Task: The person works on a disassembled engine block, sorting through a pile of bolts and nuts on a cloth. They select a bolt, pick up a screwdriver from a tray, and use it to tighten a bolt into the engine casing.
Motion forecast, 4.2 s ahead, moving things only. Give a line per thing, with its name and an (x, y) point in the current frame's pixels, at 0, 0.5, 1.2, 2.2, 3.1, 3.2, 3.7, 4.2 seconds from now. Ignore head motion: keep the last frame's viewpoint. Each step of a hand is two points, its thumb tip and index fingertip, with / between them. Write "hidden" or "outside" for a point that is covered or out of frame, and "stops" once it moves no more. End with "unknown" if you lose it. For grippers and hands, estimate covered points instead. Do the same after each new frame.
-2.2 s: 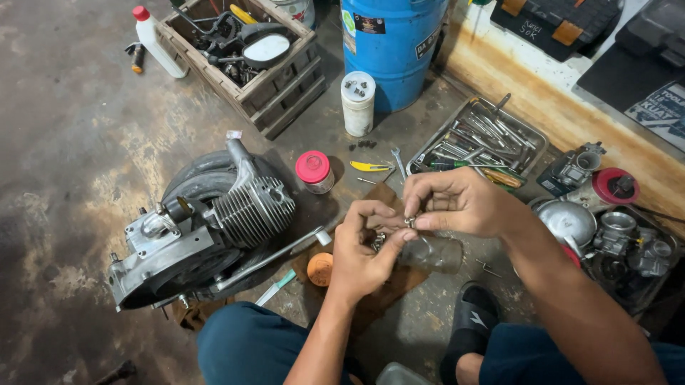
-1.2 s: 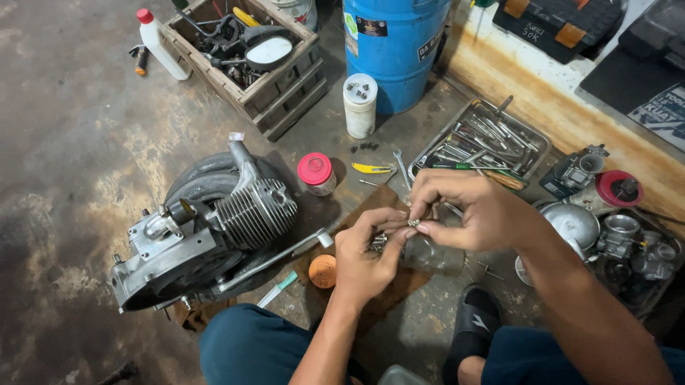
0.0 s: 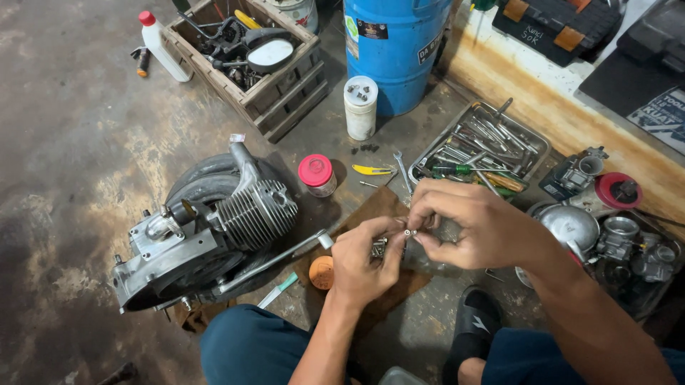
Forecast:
long silver bolt: (408, 233) (429, 212) (465, 229) (455, 228) (451, 227) (454, 227) (539, 255) hidden
left hand: (404, 232)/(400, 224) (419, 224)/(423, 215) (465, 232)/(467, 228) (454, 234)/(461, 225) (464, 242)/(455, 222) (466, 243)/(458, 223) (538, 264)/(536, 254) (556, 284)/(557, 280)
right hand: (421, 236)/(418, 233) (442, 223)/(439, 212) (479, 229)/(475, 225) (480, 235)/(472, 233) (471, 236)/(464, 235) (475, 237)/(466, 236) (560, 259)/(554, 254) (560, 290)/(567, 283)

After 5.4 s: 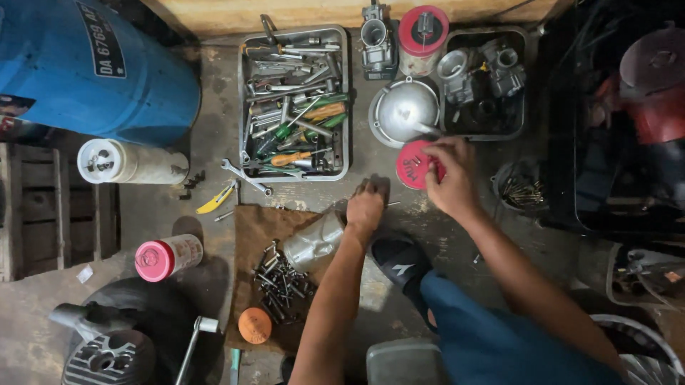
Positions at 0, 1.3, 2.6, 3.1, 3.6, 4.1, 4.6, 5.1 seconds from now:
long silver bolt: (436, 171) (437, 164) (422, 165) hidden hidden hidden hidden hidden
thin silver bolt: hidden (398, 168) (411, 172) (412, 173) (409, 172) (408, 171) hidden hidden
left hand: (377, 198)/(382, 192) (410, 168)/(400, 170) (417, 184)/(413, 172) (415, 184)/(413, 169) (409, 179)/(406, 170) (409, 178)/(403, 167) (294, 206)/(303, 216) (261, 273)/(264, 266)
right hand: (430, 167)/(420, 154) (432, 172)/(438, 164) (426, 172)/(425, 166) (429, 171)/(426, 166) (431, 169)/(429, 164) (431, 171)/(430, 164) (368, 216)/(343, 195) (314, 247)/(285, 222)

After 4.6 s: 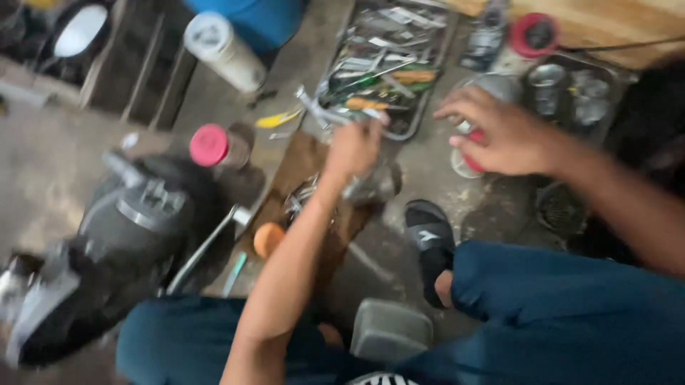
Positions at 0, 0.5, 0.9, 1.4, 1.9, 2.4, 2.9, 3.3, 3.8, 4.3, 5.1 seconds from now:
silver bolt: hidden hidden hidden hidden hidden (241, 216) (214, 277) (200, 286) (206, 260) (229, 223) hidden
left hand: (381, 125)/(377, 142) (294, 198)/(297, 193) (332, 223)/(322, 191) (323, 203)/(324, 197) (317, 192)/(320, 190) (252, 222)/(256, 214) (219, 283)/(237, 268) (210, 292)/(226, 278) (218, 261)/(222, 250) (223, 227)/(224, 222) (284, 222)/(285, 226)
right hand: (459, 145)/(444, 118) (358, 187)/(338, 157) (354, 194)/(330, 156) (354, 194)/(332, 156) (347, 196)/(324, 157) (236, 206)/(229, 210) (197, 274)/(195, 280) (182, 278)/(174, 287) (183, 267)/(181, 266) (227, 217)/(228, 212) (295, 181)/(297, 177)

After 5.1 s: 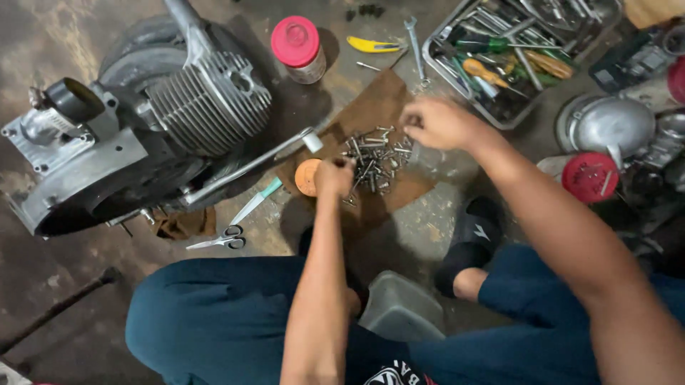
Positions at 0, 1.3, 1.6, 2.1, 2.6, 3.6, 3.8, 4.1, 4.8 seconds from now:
short silver bolt with washer: hidden (393, 134) (416, 149) (446, 159) (442, 164) (282, 230) (237, 296) (192, 379) (221, 213)
left hand: (353, 164)/(347, 168) (390, 146)/(398, 136) (406, 157)/(419, 146) (433, 176)/(443, 161) (420, 164)/(438, 160) (277, 214)/(294, 217) (229, 263)/(251, 264) (195, 318)/(217, 326) (222, 211)/(231, 212)
right hand: (408, 130)/(407, 126) (405, 140)/(394, 121) (434, 163)/(422, 137) (458, 175)/(456, 151) (457, 184)/(452, 153) (285, 261)/(311, 250) (212, 340)/(229, 330) outside (230, 229)/(221, 214)

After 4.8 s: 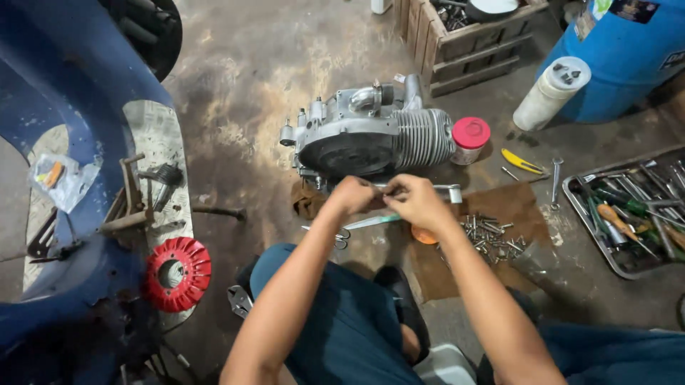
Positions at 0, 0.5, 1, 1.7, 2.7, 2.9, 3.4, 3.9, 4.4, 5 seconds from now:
short silver bolt with washer: (382, 194) (373, 162) (371, 159) (371, 160) hidden hidden hidden hidden hidden hidden
left hand: (380, 194)/(381, 200) (341, 171)/(340, 182) (331, 169)/(332, 178) (300, 167)/(300, 158) (328, 172)/(327, 178) (328, 170)/(327, 177) (330, 172)/(331, 175) (329, 173)/(330, 175) (446, 203)/(441, 203) (593, 219)/(600, 201)
right hand: (389, 203)/(387, 192) (371, 167)/(375, 165) (373, 161)/(378, 159) (373, 162)/(378, 160) (370, 159)/(377, 160) (370, 159)/(374, 161) (372, 158)/(364, 164) (363, 158)/(361, 169) (482, 190)/(470, 203) (616, 259)/(609, 251)

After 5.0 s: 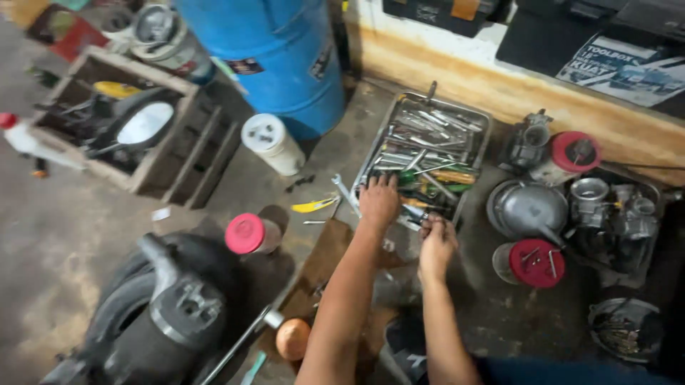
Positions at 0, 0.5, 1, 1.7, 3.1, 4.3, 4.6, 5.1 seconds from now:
green-handled screwdriver: (408, 175) (408, 175) (284, 266) outside outside outside outside outside
left hand: (400, 197)/(393, 177) (389, 192)/(387, 179) (270, 349)/(256, 335) outside outside outside outside outside
right hand: (438, 220)/(429, 218) (426, 215)/(422, 214) (270, 278)/(259, 272) outside outside outside outside outside

